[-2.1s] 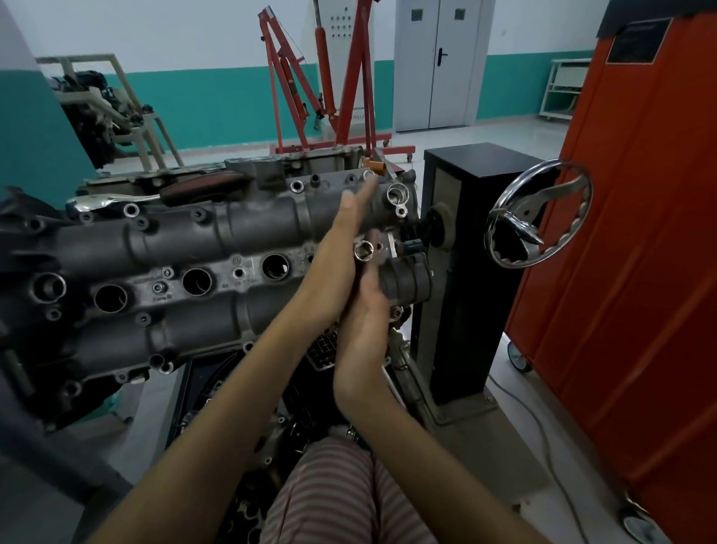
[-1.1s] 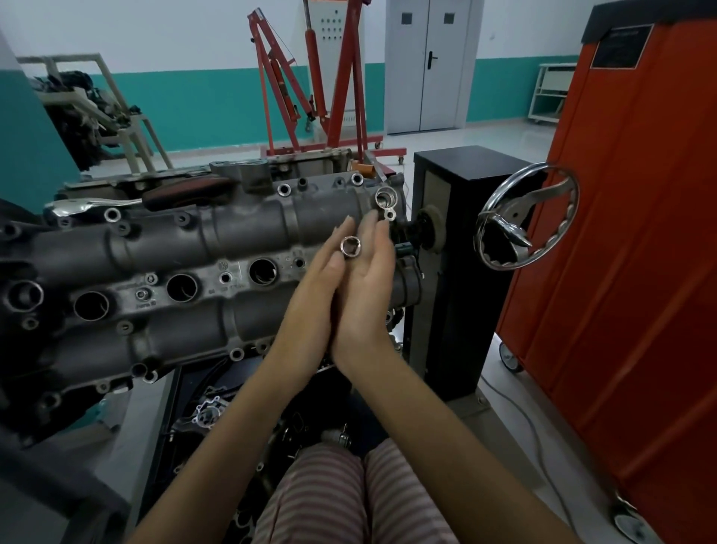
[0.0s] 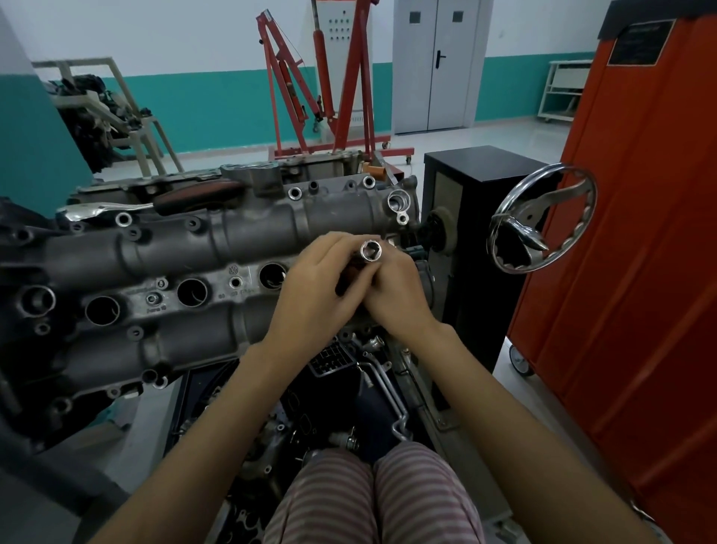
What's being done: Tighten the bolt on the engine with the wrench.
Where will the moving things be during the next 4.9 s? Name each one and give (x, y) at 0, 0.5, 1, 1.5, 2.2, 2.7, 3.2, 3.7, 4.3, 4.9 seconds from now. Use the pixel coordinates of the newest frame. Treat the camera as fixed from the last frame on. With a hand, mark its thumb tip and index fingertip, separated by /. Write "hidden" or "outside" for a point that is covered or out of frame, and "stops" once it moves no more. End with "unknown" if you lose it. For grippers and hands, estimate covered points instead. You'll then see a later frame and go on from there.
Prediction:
left hand: (369, 257)/(371, 236) (361, 258)/(344, 258) (365, 256)/(340, 256) (367, 259)/(332, 273) (366, 259)/(339, 267) (367, 257)/(333, 273) (367, 256)/(334, 269) (365, 258)/(335, 272) (363, 257)/(338, 265) (362, 258)/(339, 264)
right hand: (350, 267)/(345, 253) (344, 260)/(367, 259) (348, 265)/(358, 266) (346, 265)/(347, 270) (347, 266)/(352, 265) (347, 267)/(350, 267) (344, 264)/(349, 267) (343, 265)/(349, 271) (345, 270)/(358, 263) (343, 269)/(360, 261)

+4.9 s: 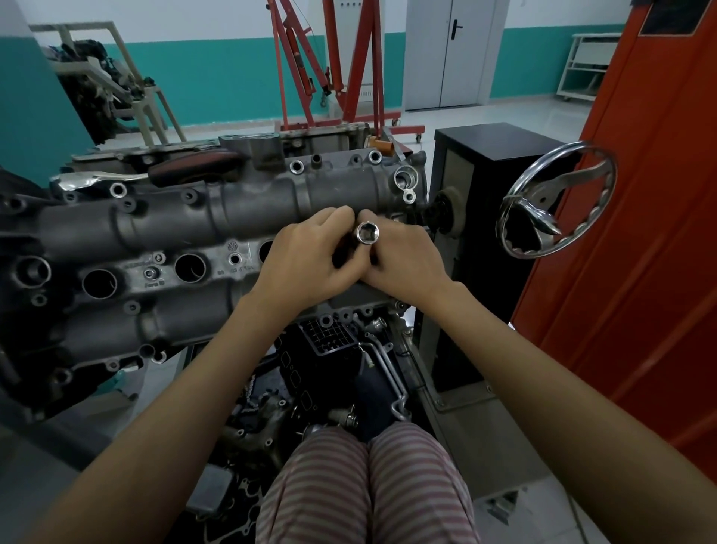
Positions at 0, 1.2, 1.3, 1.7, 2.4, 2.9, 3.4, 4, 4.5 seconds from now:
right hand: (345, 248)/(363, 240) (343, 248)/(355, 243) (345, 246)/(352, 251) (343, 248)/(357, 245) (347, 247)/(360, 239) (347, 247)/(365, 242) (348, 249)/(363, 240) (344, 247)/(348, 245) (341, 249)/(355, 246)

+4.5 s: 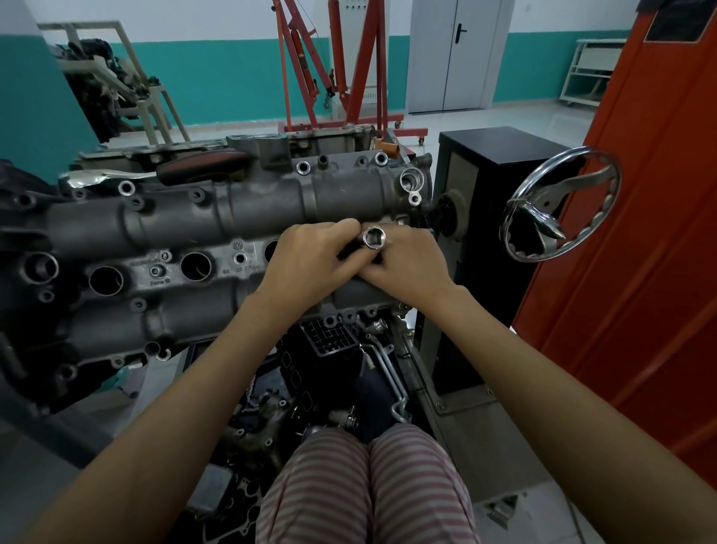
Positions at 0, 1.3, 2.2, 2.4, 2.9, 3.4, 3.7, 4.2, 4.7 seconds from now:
left hand: (374, 237)/(338, 251) (368, 236)/(345, 244) (372, 234)/(345, 245) (379, 236)/(344, 244) (374, 235)/(347, 241) (374, 237)/(350, 236) (379, 237)/(345, 245) (376, 235)/(344, 246) (378, 238)/(338, 256)

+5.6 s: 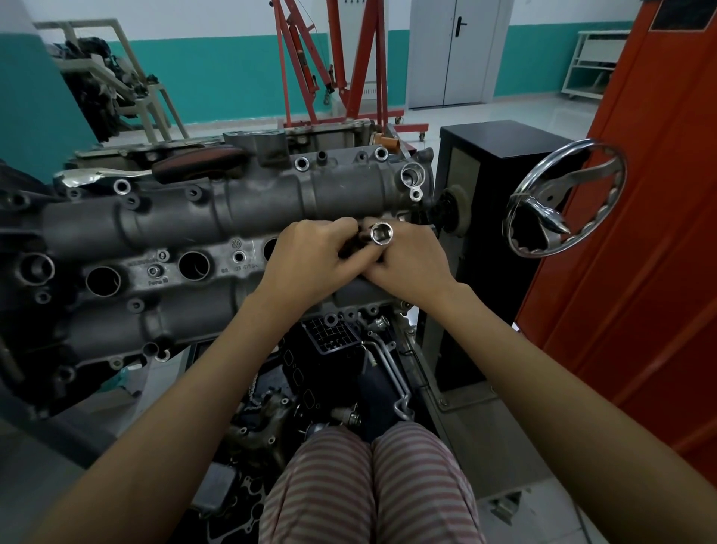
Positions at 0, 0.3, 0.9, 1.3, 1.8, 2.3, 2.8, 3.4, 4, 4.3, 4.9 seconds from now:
right hand: (352, 246)/(358, 240) (354, 248)/(370, 239) (356, 244)/(359, 237) (346, 248)/(365, 243) (354, 249)/(371, 236) (351, 246)/(362, 242) (351, 244)/(354, 240) (348, 245)/(353, 243) (350, 247)/(362, 239) (358, 247)/(369, 243) (359, 244)/(357, 239)

